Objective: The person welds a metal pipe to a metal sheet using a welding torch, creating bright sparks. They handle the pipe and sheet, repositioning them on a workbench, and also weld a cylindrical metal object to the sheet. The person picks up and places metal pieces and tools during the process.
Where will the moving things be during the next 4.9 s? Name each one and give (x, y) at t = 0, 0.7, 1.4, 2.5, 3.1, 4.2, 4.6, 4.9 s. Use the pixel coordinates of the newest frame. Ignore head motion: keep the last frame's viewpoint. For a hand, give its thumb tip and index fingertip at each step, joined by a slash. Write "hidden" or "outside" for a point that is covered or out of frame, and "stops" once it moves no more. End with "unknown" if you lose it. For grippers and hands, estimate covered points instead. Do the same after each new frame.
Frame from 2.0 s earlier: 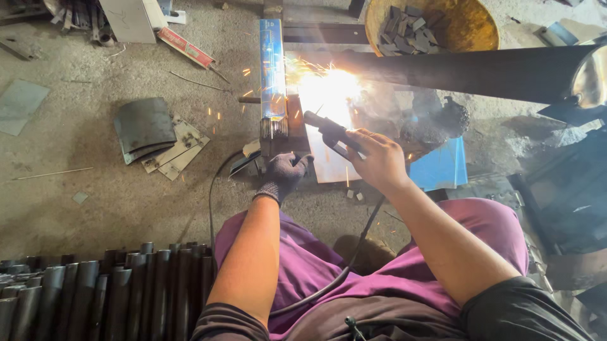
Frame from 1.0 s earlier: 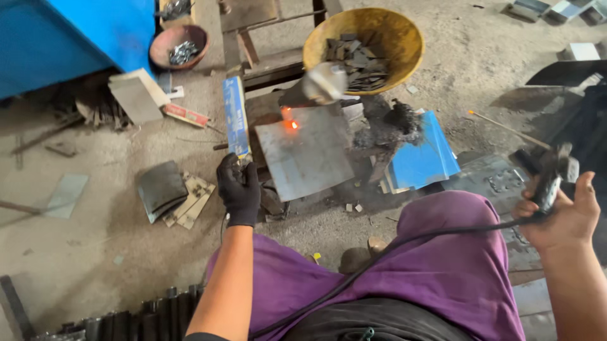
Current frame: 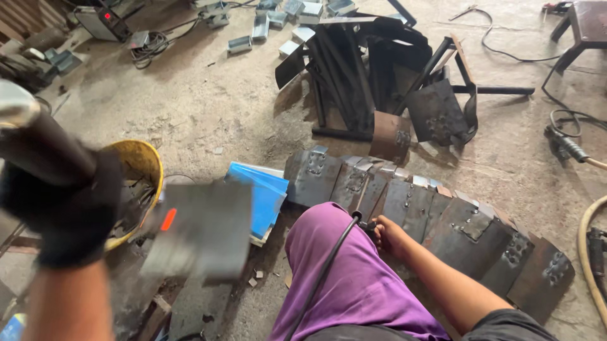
black welding electrode holder: (368, 225) (317, 223) (317, 223) (317, 223) (317, 223) hidden hidden hidden
metal pipe with attached steel plate: (291, 178) (392, 110) (392, 110) (392, 110) (392, 110) hidden hidden hidden
curved grey steel sheet: (312, 177) (312, 177) (312, 177) (312, 177) (312, 177) (222, 252) outside outside
right hand: (374, 219)/(380, 235) (371, 185)/(380, 197) (392, 254)/(407, 255) (327, 164)/(330, 165) (324, 168)/(328, 165) (211, 212)/(208, 184) (276, 252)/(268, 225) (278, 252)/(269, 228)

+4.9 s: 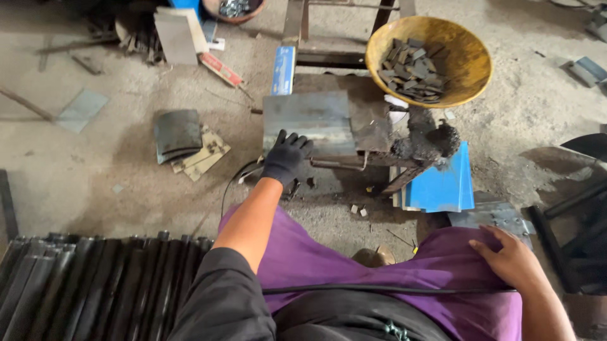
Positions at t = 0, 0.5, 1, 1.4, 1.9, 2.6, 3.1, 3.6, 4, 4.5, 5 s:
black welding electrode holder: hidden hidden hidden hidden hidden hidden hidden hidden (571, 268) (574, 151) (428, 155)
dark steel pipe: hidden hidden hidden (134, 340) (125, 337) (143, 260) (114, 200) (123, 144) (159, 117) (227, 113) (292, 102)
left hand: (301, 152)/(309, 143) (301, 162)/(304, 152) (186, 244)/(181, 245) (150, 317)/(143, 320) outside (156, 283)/(148, 284) (145, 208)/(144, 198) (192, 170)/(180, 153) (263, 164)/(248, 138) (302, 142)/(286, 120) (348, 123)/(336, 107)
right hand: (470, 244)/(482, 225) (469, 239)/(482, 223) (403, 214)/(406, 199) (298, 219)/(289, 199) (228, 261)/(216, 252) (250, 249)/(244, 240) (411, 189)/(410, 183) (498, 241)/(491, 242) (567, 253)/(551, 246) outside/(572, 149) (465, 149)/(433, 147)

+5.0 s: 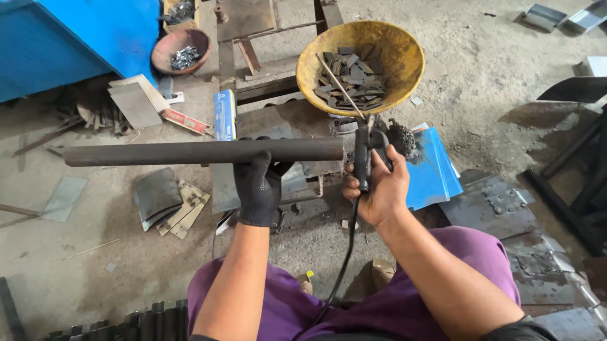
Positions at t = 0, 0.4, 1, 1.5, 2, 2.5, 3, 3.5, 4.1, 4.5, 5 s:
black welding electrode holder: (365, 153) (414, 132) (379, 143) (373, 141) (375, 140) (374, 139) (368, 144) (365, 145) (364, 146) (362, 147) (356, 147)
dark steel pipe: (204, 152) (181, 140) (188, 127) (196, 127) (193, 127) (191, 129) (189, 130) (192, 131) stops
left hand: (266, 154)/(253, 141) (256, 139)/(240, 130) (264, 135)/(240, 126) (270, 137)/(247, 128) (273, 136)/(248, 128) stops
right hand: (386, 145)/(358, 151) (425, 132)/(407, 130) (360, 166)/(379, 127) (354, 164)/(371, 128) (355, 164)/(374, 131) (355, 164)/(376, 128) (351, 168)/(367, 132) (348, 170)/(365, 133) (346, 172)/(363, 134) (346, 174)/(364, 136) (341, 173)/(355, 141)

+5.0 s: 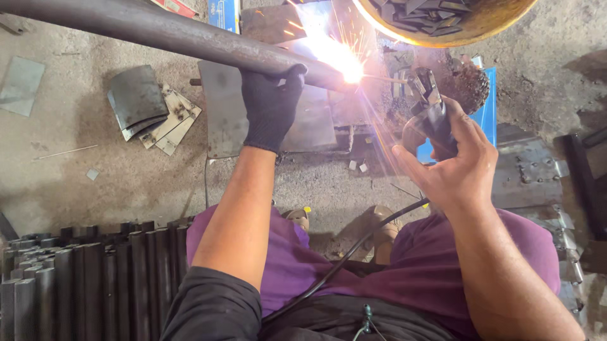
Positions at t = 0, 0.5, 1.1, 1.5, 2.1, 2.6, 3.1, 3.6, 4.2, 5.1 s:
black welding electrode holder: (433, 116) (441, 118) (430, 112) (442, 116) (433, 111) (437, 114) (457, 103) (483, 101) (353, 174) (345, 164)
dark steel pipe: (192, 38) (194, 38) (195, 37) (195, 35) (196, 36) (200, 40) (199, 42) (225, 46) (248, 51) (247, 50)
left hand: (302, 70)/(273, 51) (302, 70)/(273, 50) (302, 65)/(285, 49) (303, 65)/(270, 44) (299, 63)/(272, 45) (300, 65)/(275, 49) (298, 68)/(273, 51) (268, 58)/(238, 39) (280, 58)/(250, 45) (277, 58)/(246, 38)
right hand: (398, 147)/(435, 106) (403, 150)/(446, 104) (398, 148)/(437, 99) (406, 147)/(455, 94) (403, 144)/(434, 103) (403, 148)/(447, 92) (417, 135)/(458, 93) (455, 133)/(479, 91) (355, 187)/(351, 155) (353, 177)/(350, 146)

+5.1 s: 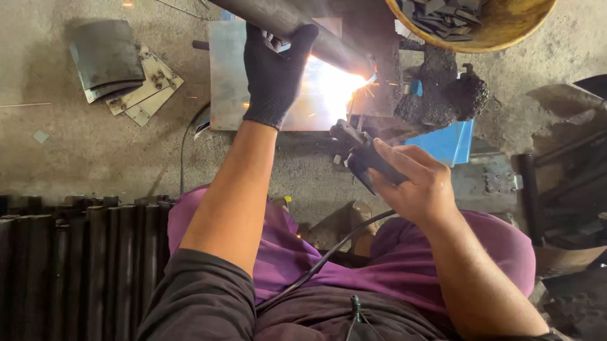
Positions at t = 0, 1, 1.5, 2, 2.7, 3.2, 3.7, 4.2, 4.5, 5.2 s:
black welding electrode holder: (367, 157) (449, 156) (498, 128) (458, 126) (429, 131) (423, 135) (417, 136) (399, 151) (399, 150) (536, 136)
curved grey steel sheet: (277, 76) (277, 76) (277, 76) (249, 14) (375, 3) (365, 5) (358, 7) (352, 3) (348, 6) (364, 5)
dark steel pipe: (280, 17) (280, 20) (256, 15) (370, 17) outside outside outside outside outside outside
left hand: (312, 34)/(281, 3) (313, 31)/(283, 6) outside (386, 43)/(371, 8) (339, 33)/(318, 14) (323, 29)/(302, 11) (322, 29)/(300, 12) (320, 28)/(297, 8) (317, 26)/(294, 6) (321, 42)/(304, 18)
right hand: (372, 172)/(378, 140) (436, 161)/(459, 127) (505, 131)/(500, 114) (421, 141)/(463, 106) (390, 150)/(434, 106) (386, 150)/(428, 110) (383, 150)/(422, 110) (377, 154)/(382, 135) (373, 155)/(390, 127) (528, 133)/(538, 108)

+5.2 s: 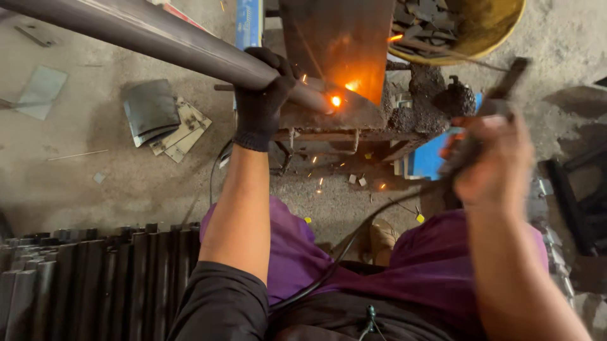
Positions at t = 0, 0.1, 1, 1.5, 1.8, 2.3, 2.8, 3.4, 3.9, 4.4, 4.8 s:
black welding electrode holder: (484, 128) (525, 136) (565, 274) stops
curved grey steel sheet: (337, 45) (348, 48) (428, 226) (358, 209) (337, 174) (339, 171) (343, 178) (343, 188) (345, 176) (347, 174) (348, 168)
dark steel pipe: (190, 47) (193, 49) (321, 147) (375, 197) (350, 204) (346, 201) (349, 200) (347, 203) (350, 195) (355, 192) (361, 183)
left hand: (293, 79)/(276, 64) (296, 85)/(279, 66) (364, 176)/(345, 159) (375, 182)/(376, 186) (353, 197)/(352, 200) (349, 198)/(350, 201) (360, 233)/(351, 220) (369, 242)/(355, 230) (369, 239)/(356, 227) (372, 219)/(360, 215) (378, 190)/(366, 186)
right hand: (486, 127)/(493, 105) (543, 123)/(513, 117) (604, 263)/outside (475, 160)/(480, 174) (432, 153)/(441, 154) (419, 148)/(426, 144) (422, 149)/(427, 145) (422, 182)/(427, 177) (431, 168)/(434, 165) (432, 164)/(435, 162) (437, 164)/(440, 162)

